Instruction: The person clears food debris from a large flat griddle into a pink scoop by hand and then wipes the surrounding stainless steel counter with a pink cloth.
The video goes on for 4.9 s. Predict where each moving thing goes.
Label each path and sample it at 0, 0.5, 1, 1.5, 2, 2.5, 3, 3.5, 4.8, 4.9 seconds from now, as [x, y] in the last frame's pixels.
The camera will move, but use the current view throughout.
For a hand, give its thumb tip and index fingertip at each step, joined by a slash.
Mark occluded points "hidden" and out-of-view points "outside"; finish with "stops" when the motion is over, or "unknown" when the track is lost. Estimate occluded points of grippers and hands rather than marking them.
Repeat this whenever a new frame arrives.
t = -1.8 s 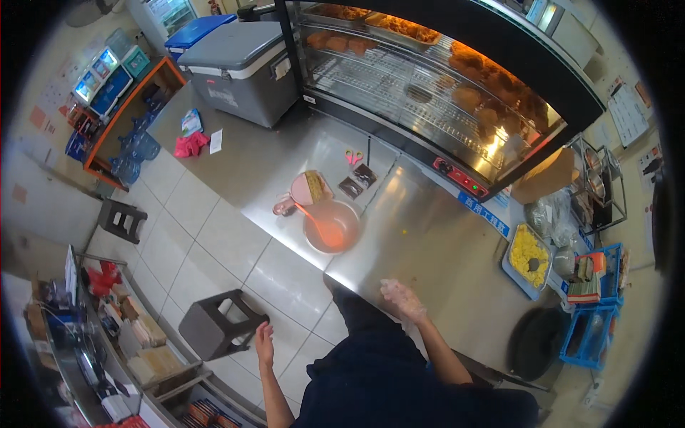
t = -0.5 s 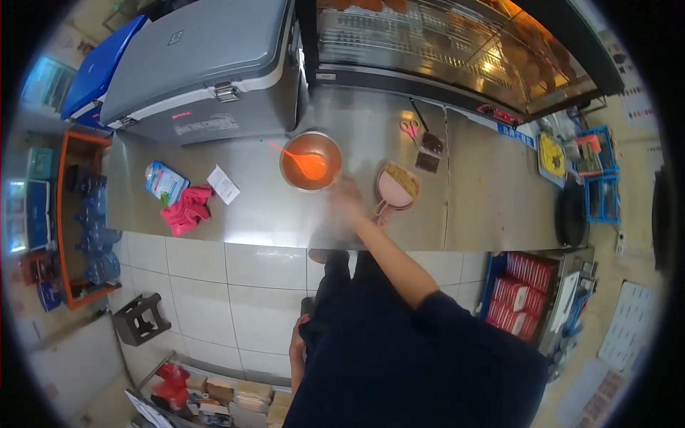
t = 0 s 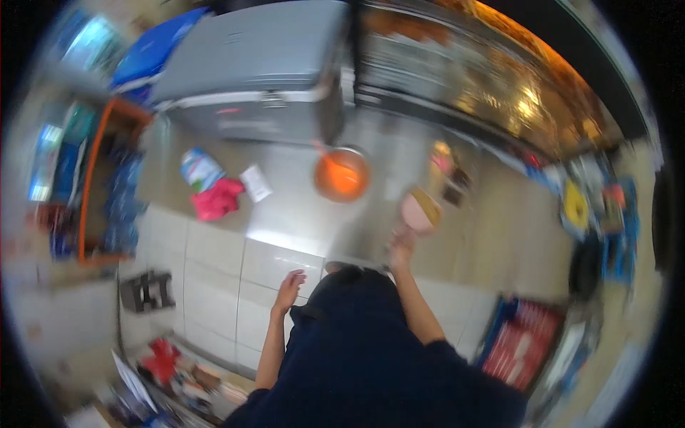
pink dustpan scoop: [418, 213] [399, 210] [185, 181] [113, 80] [133, 51] [130, 56] stops
pink hand brush: [421, 210] [397, 206] [183, 178] [112, 78] [133, 49] [129, 54] stops
dark sachets: [456, 186] [456, 186] [456, 186] [456, 186] [456, 186] [456, 186] [456, 186] [456, 186] [442, 186] [448, 188]
left hand: [303, 274]/[306, 271] [285, 314]/[292, 311] [213, 306]/[219, 305] [146, 244]/[150, 244] [116, 178]/[119, 178] [134, 155]/[139, 153] [161, 216]/[172, 210] [234, 259]/[249, 255] [438, 176]/[446, 166] [448, 181]/[450, 172]
right hand: [409, 233]/[407, 227] [386, 228]/[383, 222] [199, 213]/[200, 198] [118, 86]/[126, 91] [135, 54]/[146, 55] [130, 184]/[139, 180] [172, 293]/[176, 289] [225, 315]/[228, 318] [452, 374]/[454, 373] [466, 366]/[469, 364]

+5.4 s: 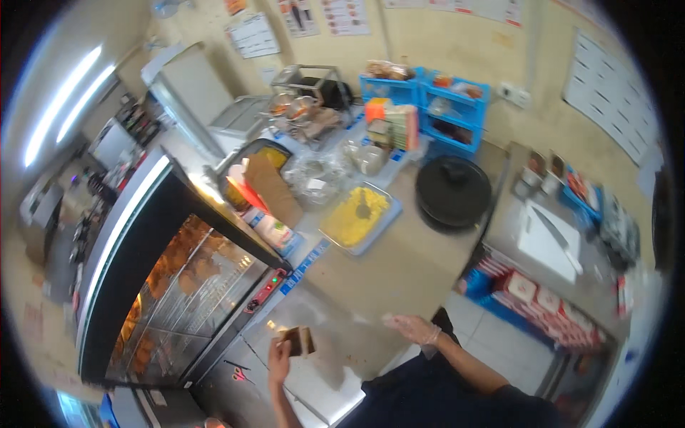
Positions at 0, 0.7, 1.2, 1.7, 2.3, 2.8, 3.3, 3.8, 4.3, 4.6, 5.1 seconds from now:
steel bowl with orange spoon: [215, 424] [215, 424] [215, 424] [215, 424] [215, 424] [215, 424] [215, 424] outside [127, 417] [121, 412] [120, 415]
dark sachets: [298, 341] [412, 185] hidden hidden hidden hidden hidden hidden hidden hidden hidden
left hand: [290, 342]/[287, 340] [404, 212]/[386, 210] [407, 316]/[400, 321] [429, 334]/[426, 342] [484, 356]/[484, 356] [463, 417]/[465, 413] outside outside outside outside outside
right hand: [399, 331]/[393, 320] [410, 206]/[401, 217] [394, 100]/[389, 107] [410, 116]/[407, 115] [379, 243]/[367, 241] [350, 403]/[347, 401] [236, 418]/[245, 413] outside/[217, 427] [131, 410]/[139, 409] [128, 408]/[139, 404] outside

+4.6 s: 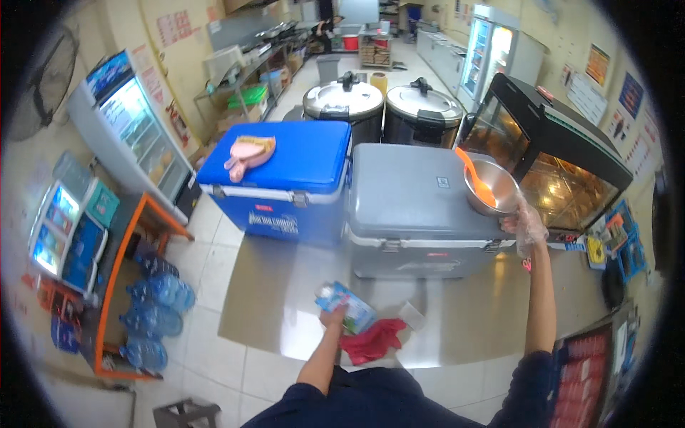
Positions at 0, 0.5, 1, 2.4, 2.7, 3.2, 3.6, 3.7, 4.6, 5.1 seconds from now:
pink cloth: [372, 340] [363, 339] [371, 334] [343, 374] [443, 397] [535, 397] [567, 356] [578, 344] [587, 305] [580, 325]
light blue pouch: [345, 307] [323, 215] [414, 186] [407, 184] stops
black pen: [526, 256] [526, 256] [526, 256] [526, 256] [526, 256] [526, 256] [526, 256] [526, 256] [547, 253] hidden
left hand: [347, 305]/[329, 304] [324, 239]/[312, 213] [401, 217]/[405, 193] [296, 359]/[296, 354] [339, 373]/[337, 369] [499, 322]/[502, 312] [517, 277]/[522, 272] [517, 278]/[518, 274] [538, 259]/[539, 255] [588, 112]/[580, 105]
right hand: [516, 197]/[508, 206] [367, 345]/[377, 333] [352, 339]/[370, 328] [343, 365]/[327, 359] [457, 394]/[446, 388] [550, 382]/[544, 377] [574, 336]/[567, 337] [582, 324]/[576, 326] [591, 292]/[586, 296] [587, 312]/[581, 312]

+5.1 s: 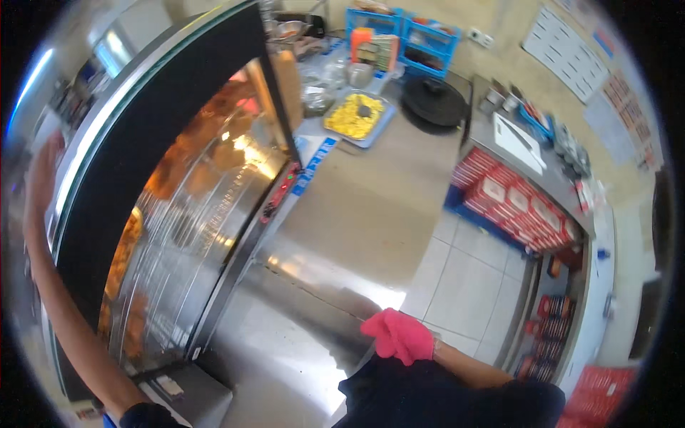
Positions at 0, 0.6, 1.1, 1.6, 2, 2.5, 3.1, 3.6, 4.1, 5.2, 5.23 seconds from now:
pink cloth: [398, 335] [472, 288] [450, 298] [419, 412] outside outside outside outside outside outside outside
left hand: [58, 143]/[60, 140] [136, 227]/[135, 215] [476, 353]/[471, 345] [466, 363]/[465, 359] outside outside outside outside outside outside outside
right hand: [388, 321]/[377, 329] [458, 283]/[456, 289] [432, 304]/[438, 308] [402, 417]/[411, 414] outside outside outside outside outside outside outside

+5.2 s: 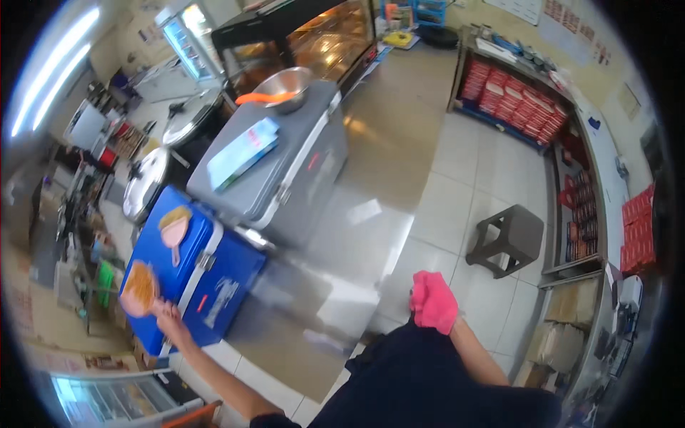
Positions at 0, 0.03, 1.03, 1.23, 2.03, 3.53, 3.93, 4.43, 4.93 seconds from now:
pink dustpan scoop: [140, 290] [143, 288] [446, 104] [457, 103] [469, 113] [466, 103] [467, 114] [464, 117] [469, 113]
pink cloth: [433, 302] [442, 299] [511, 100] [494, 74] [397, 73] [444, 83] [426, 68] [397, 87] [454, 98]
left hand: [160, 294]/[168, 288] [160, 300]/[168, 292] [447, 122]/[454, 129] [457, 120]/[463, 126] [473, 120]/[478, 121] [472, 111]/[478, 113] [479, 124]/[485, 124] stops
right hand: [429, 283]/[427, 295] [437, 276]/[435, 288] [504, 90]/[499, 89] [486, 68]/[481, 67] [397, 71]/[391, 70] [451, 86]/[444, 85] [426, 66]/[422, 69] [398, 90]/[397, 91] [460, 95]/[456, 98]

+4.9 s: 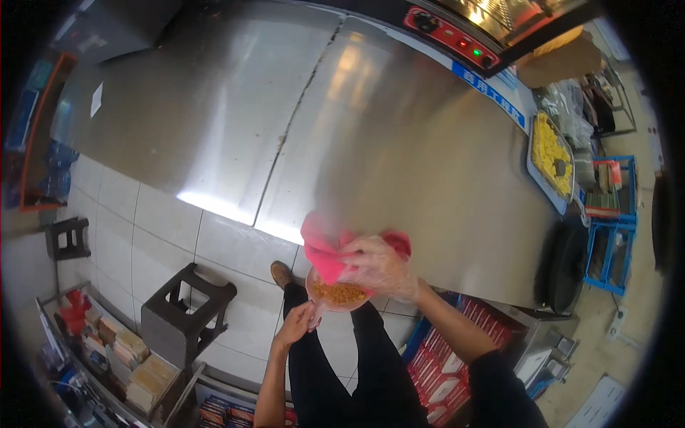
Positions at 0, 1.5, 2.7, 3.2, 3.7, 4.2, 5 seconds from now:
pink dustpan scoop: [338, 292] [307, 282] [236, 242] [203, 237] [223, 244] [197, 237] [170, 214]
pink cloth: [348, 251] [385, 184] [275, 19] [179, 169] [479, 195] [312, 32] [233, 19]
left hand: [313, 304]/[315, 319] [285, 305]/[294, 319] [211, 255]/[213, 268] [180, 241]/[184, 253] [202, 244]/[203, 258] [180, 229]/[184, 244] [150, 235]/[153, 245]
right hand: [361, 277]/[344, 261] [415, 141]/[392, 135] [260, 24]/[274, 9] [189, 191]/[174, 176] [474, 178]/[487, 181] [297, 36]/[308, 25] [222, 24]/[240, 18]

